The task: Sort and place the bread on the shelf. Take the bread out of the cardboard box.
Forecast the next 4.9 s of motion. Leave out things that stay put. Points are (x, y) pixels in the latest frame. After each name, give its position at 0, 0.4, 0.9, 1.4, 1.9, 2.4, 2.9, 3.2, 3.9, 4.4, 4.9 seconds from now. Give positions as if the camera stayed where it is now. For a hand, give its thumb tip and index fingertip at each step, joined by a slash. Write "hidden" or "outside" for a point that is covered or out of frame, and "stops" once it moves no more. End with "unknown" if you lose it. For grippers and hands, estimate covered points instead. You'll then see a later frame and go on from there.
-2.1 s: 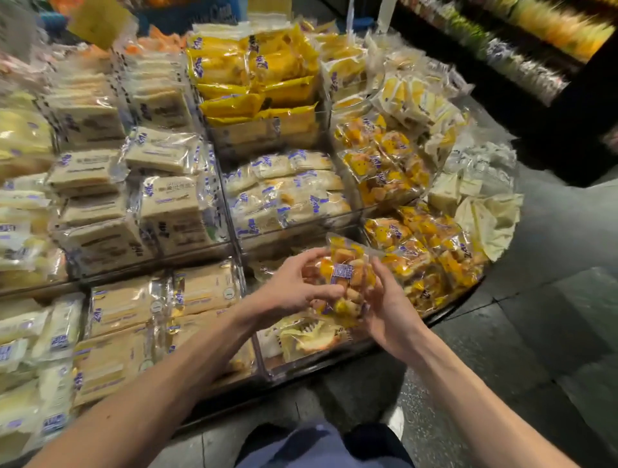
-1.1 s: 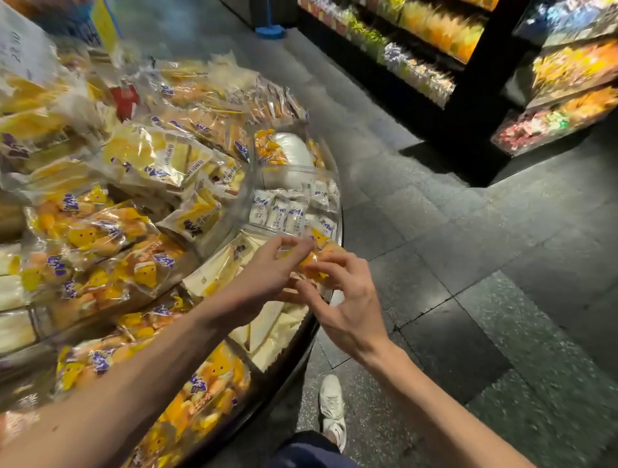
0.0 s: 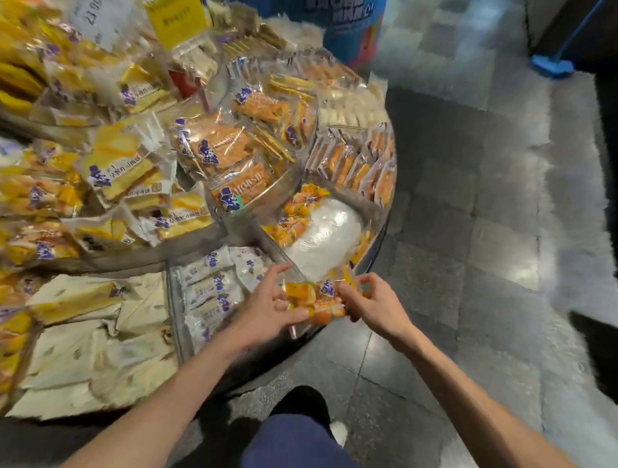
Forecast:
yellow bag of mini buns: (317, 297) (326, 242) (324, 256) (332, 259) (382, 239) hidden hidden hidden hidden hidden hidden
left hand: (308, 315)/(298, 269) (322, 254)/(312, 237) (310, 268)/(303, 266) (309, 266)/(307, 261) (314, 308)/(313, 345) outside unknown
right hand: (336, 282)/(348, 291) (335, 234)/(347, 233) (329, 255)/(336, 244) (341, 247)/(344, 240) (366, 302)/(369, 287) outside unknown

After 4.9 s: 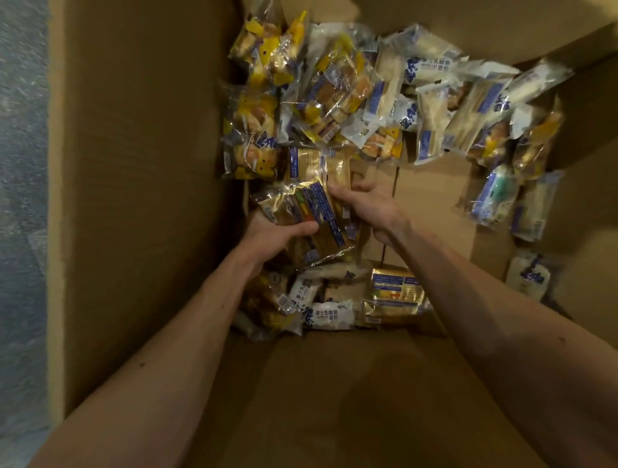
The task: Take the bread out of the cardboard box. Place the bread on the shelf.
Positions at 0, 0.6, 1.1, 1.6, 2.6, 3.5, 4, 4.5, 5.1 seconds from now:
gold and blue toast packet: (304, 222) (357, 255) outside hidden hidden hidden hidden outside outside
gold and blue toast packet: (323, 174) (407, 215) hidden hidden hidden hidden hidden outside outside
left hand: (318, 226)/(298, 202) (370, 278)/(366, 247) unknown
right hand: (327, 184)/(338, 191) (389, 242)/(366, 236) outside unknown

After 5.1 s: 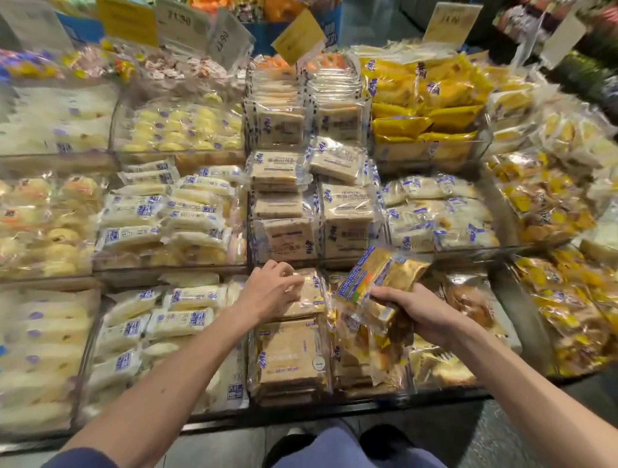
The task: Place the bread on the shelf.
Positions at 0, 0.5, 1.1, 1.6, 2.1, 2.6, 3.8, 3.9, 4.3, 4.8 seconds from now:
gold and blue toast packet: (381, 280) (378, 279) (355, 241) (362, 291) (356, 288) (356, 288) hidden hidden hidden hidden
yellow bag of mini buns: (352, 333) (345, 332) (405, 322) (419, 329) (423, 329) (564, 353) outside outside outside outside
yellow bag of mini buns: (384, 349) (379, 348) (430, 349) (443, 361) (450, 360) outside outside outside outside outside
left hand: (301, 292)/(302, 281) (366, 265)/(362, 285) (353, 243)/(345, 234) (357, 309)/(355, 302) (435, 302)/(427, 301) outside/(554, 331) outside outside outside outside
right hand: (367, 291)/(363, 291) (367, 281)/(356, 280) (426, 309)/(420, 300) (444, 320)/(435, 310) (454, 313)/(439, 304) outside/(594, 337) outside outside outside outside

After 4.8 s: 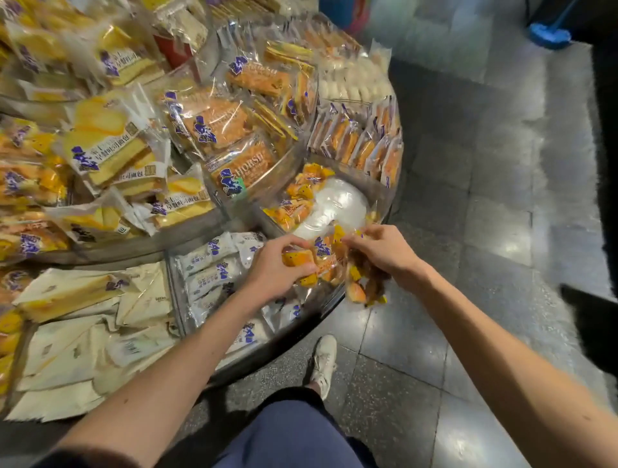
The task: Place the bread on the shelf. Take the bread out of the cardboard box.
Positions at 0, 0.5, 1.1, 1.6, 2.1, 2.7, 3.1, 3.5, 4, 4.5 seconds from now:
yellow bag of mini buns: (317, 261) (310, 220) (319, 221) (315, 224) (315, 224) (315, 224) (315, 224) (315, 224) hidden hidden
yellow bag of mini buns: (365, 277) (351, 225) (372, 199) (372, 168) (372, 185) (368, 212) (375, 211) (439, 216) hidden hidden
left hand: (316, 267)/(313, 248) (317, 226)/(303, 212) (325, 221)/(309, 209) (352, 194)/(361, 195) (357, 192)/(337, 202) (358, 219)/(346, 219) (358, 218)/(341, 214) (382, 328)/(407, 363) outside unknown
right hand: (341, 237)/(350, 252) (324, 204)/(338, 210) (337, 189)/(355, 193) (363, 156)/(360, 158) (362, 186)/(356, 171) (362, 201)/(347, 203) (369, 192)/(351, 194) (411, 293)/(421, 279) outside unknown

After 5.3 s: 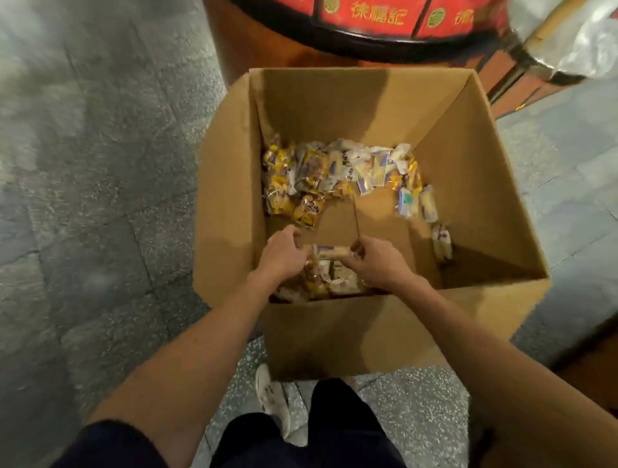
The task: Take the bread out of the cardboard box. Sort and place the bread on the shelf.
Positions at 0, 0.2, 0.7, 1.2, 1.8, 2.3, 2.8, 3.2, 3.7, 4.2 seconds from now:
yellow bag of mini buns: (278, 196) (278, 196) (282, 201) (286, 206) (293, 227) (289, 230) (280, 236) outside hidden hidden
yellow bag of mini buns: (277, 157) (277, 157) (277, 157) (278, 161) (293, 177) (328, 182) (376, 232) outside hidden hidden
yellow bag of mini buns: (312, 169) (312, 169) (316, 166) (317, 175) (334, 193) (372, 204) (455, 297) hidden hidden hidden
left hand: (309, 245)/(300, 233) (296, 209)/(280, 198) (308, 159)/(273, 148) (291, 158)/(271, 157) (304, 173)/(292, 175) (332, 186)/(322, 180) (368, 241)/(373, 221) outside unknown
right hand: (338, 256)/(351, 250) (327, 210)/(342, 213) (315, 163)/(349, 164) (314, 176)/(337, 167) (340, 195)/(348, 184) (362, 209)/(379, 202) (444, 301)/(436, 265) unknown

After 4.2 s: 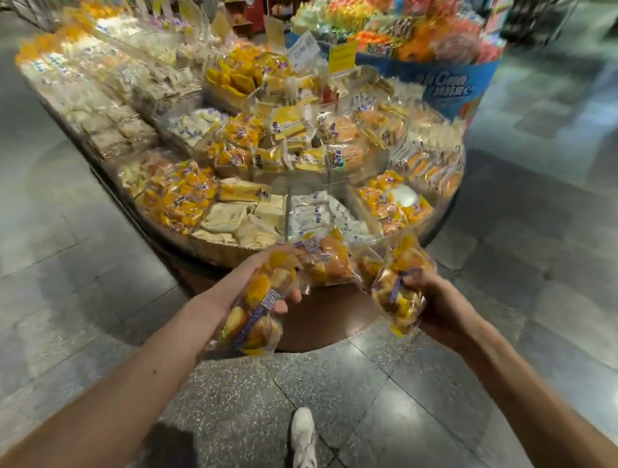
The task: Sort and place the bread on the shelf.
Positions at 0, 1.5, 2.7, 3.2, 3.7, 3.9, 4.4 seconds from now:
yellow bag of mini buns: (259, 307) (394, 213) (396, 226) (391, 230) stops
yellow bag of mini buns: (323, 259) (410, 187) (413, 186) (408, 181) (408, 184) (392, 197) (392, 197)
yellow bag of mini buns: (403, 285) (473, 139) (473, 134) (471, 123) (470, 123) (467, 123) (455, 130)
yellow bag of mini buns: (370, 267) (443, 154) (438, 156) (434, 146) (438, 142) (434, 144) (414, 168)
left hand: (309, 267)/(310, 253) (413, 184)/(402, 181) (405, 172)/(398, 185) (406, 171)/(399, 170) (393, 175)/(386, 163) (399, 184)/(399, 176) (401, 147)/(401, 168)
right hand: (397, 287)/(378, 277) (462, 158)/(451, 157) (457, 152)/(442, 155) (455, 135)/(439, 147) (460, 140)/(443, 142) (456, 142)/(440, 143) unknown

